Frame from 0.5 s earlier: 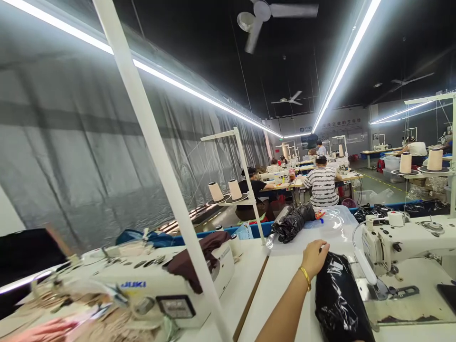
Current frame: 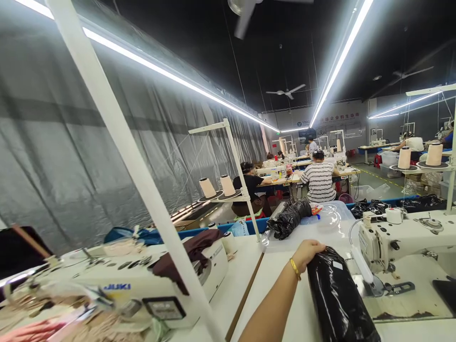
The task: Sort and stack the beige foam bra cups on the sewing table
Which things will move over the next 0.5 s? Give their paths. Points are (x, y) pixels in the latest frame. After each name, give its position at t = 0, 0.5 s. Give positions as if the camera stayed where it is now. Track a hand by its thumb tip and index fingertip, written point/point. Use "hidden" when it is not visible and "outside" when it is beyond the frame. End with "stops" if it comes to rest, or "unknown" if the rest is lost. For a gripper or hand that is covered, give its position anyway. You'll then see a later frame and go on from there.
black plastic bag package: (341, 296) (325, 262)
left hand: (327, 240)/(325, 248) (342, 222)/(336, 230)

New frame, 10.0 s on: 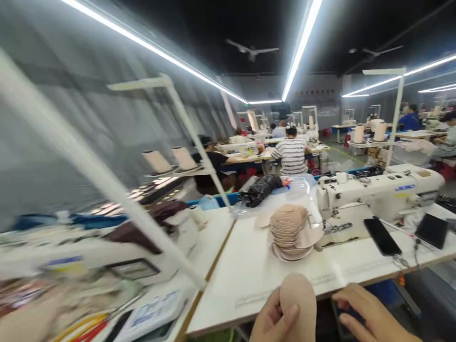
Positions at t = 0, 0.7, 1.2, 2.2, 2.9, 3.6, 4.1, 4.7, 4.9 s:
small bunch of beige foam cups: (298, 306) hidden hidden (240, 263) stops
beige foam bra cup: hidden (285, 259) (273, 265) (286, 267) hidden hidden hidden hidden hidden
beige foam bra cup: hidden hidden (296, 260) (298, 277) (325, 271) (318, 262) (320, 267) hidden hidden
beige foam bra cup: (311, 236) (311, 236) (311, 236) (311, 236) (310, 240) (327, 249) hidden hidden hidden
left hand: (282, 304)/(286, 284) (261, 268)/(274, 253) (261, 274)/(255, 279) (281, 276)/(284, 280) (253, 265)/(254, 257) (297, 289)/(301, 276) (257, 255)/(268, 239) (267, 250)/(275, 225) (267, 242)/(272, 232)
right hand: (340, 315)/(333, 304) (313, 268)/(308, 259) (307, 259)/(305, 264) (311, 274)/(308, 282) (333, 250)/(323, 243) (327, 253)/(319, 251) (316, 257)/(309, 251) (300, 246)/(291, 233) (303, 245)/(293, 233)

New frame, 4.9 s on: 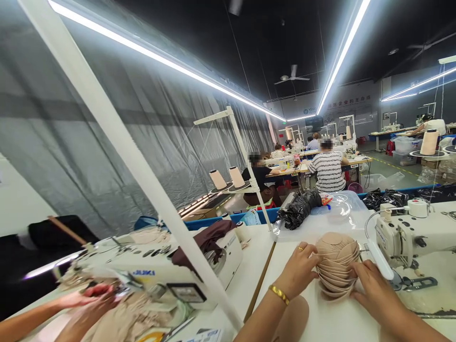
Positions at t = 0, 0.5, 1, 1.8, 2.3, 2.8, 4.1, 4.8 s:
beige foam bra cup: hidden hidden hidden hidden hidden (322, 277) (344, 309) (345, 318)
left hand: (316, 276)/(322, 264) (320, 277)/(320, 284) (310, 297)/(317, 307) (278, 316)/(280, 292) (317, 298)/(318, 267) (314, 291)/(316, 298) (324, 326)/(330, 326) (321, 333)/(327, 339)
right hand: (362, 291)/(349, 271) (363, 289)/(348, 274) (370, 299)/(370, 309) unknown

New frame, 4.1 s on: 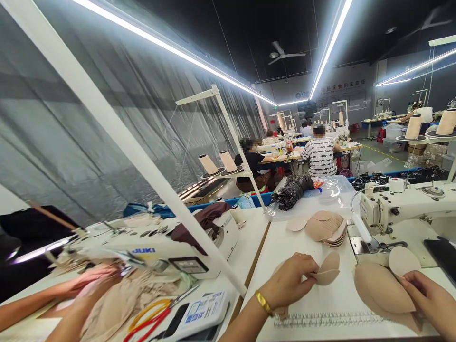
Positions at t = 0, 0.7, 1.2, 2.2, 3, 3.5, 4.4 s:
tall stack of beige foam cups: (326, 228) (326, 228) (326, 228) (326, 228) (326, 228) (316, 233) (317, 233)
small bunch of beige foam cups: (284, 275) (284, 275) (284, 275) (284, 275) (284, 275) (251, 288) (274, 287)
beige foam bra cup: (328, 269) (328, 275) (330, 280) (285, 273) hidden hidden hidden
beige foam bra cup: (404, 262) (402, 261) (408, 260) (307, 289) hidden hidden hidden
left hand: (311, 283)/(316, 282) (308, 287)/(313, 290) (312, 298)/(313, 296) (290, 259)/(289, 255) (295, 236)/(295, 226) (275, 258)/(287, 251) (280, 295)/(290, 268)
right hand: (400, 280)/(401, 284) (404, 280)/(390, 261) (415, 265)/(409, 243) (317, 269)/(309, 261) (308, 244)/(302, 242) (324, 221)/(321, 225) (309, 213)/(311, 212)

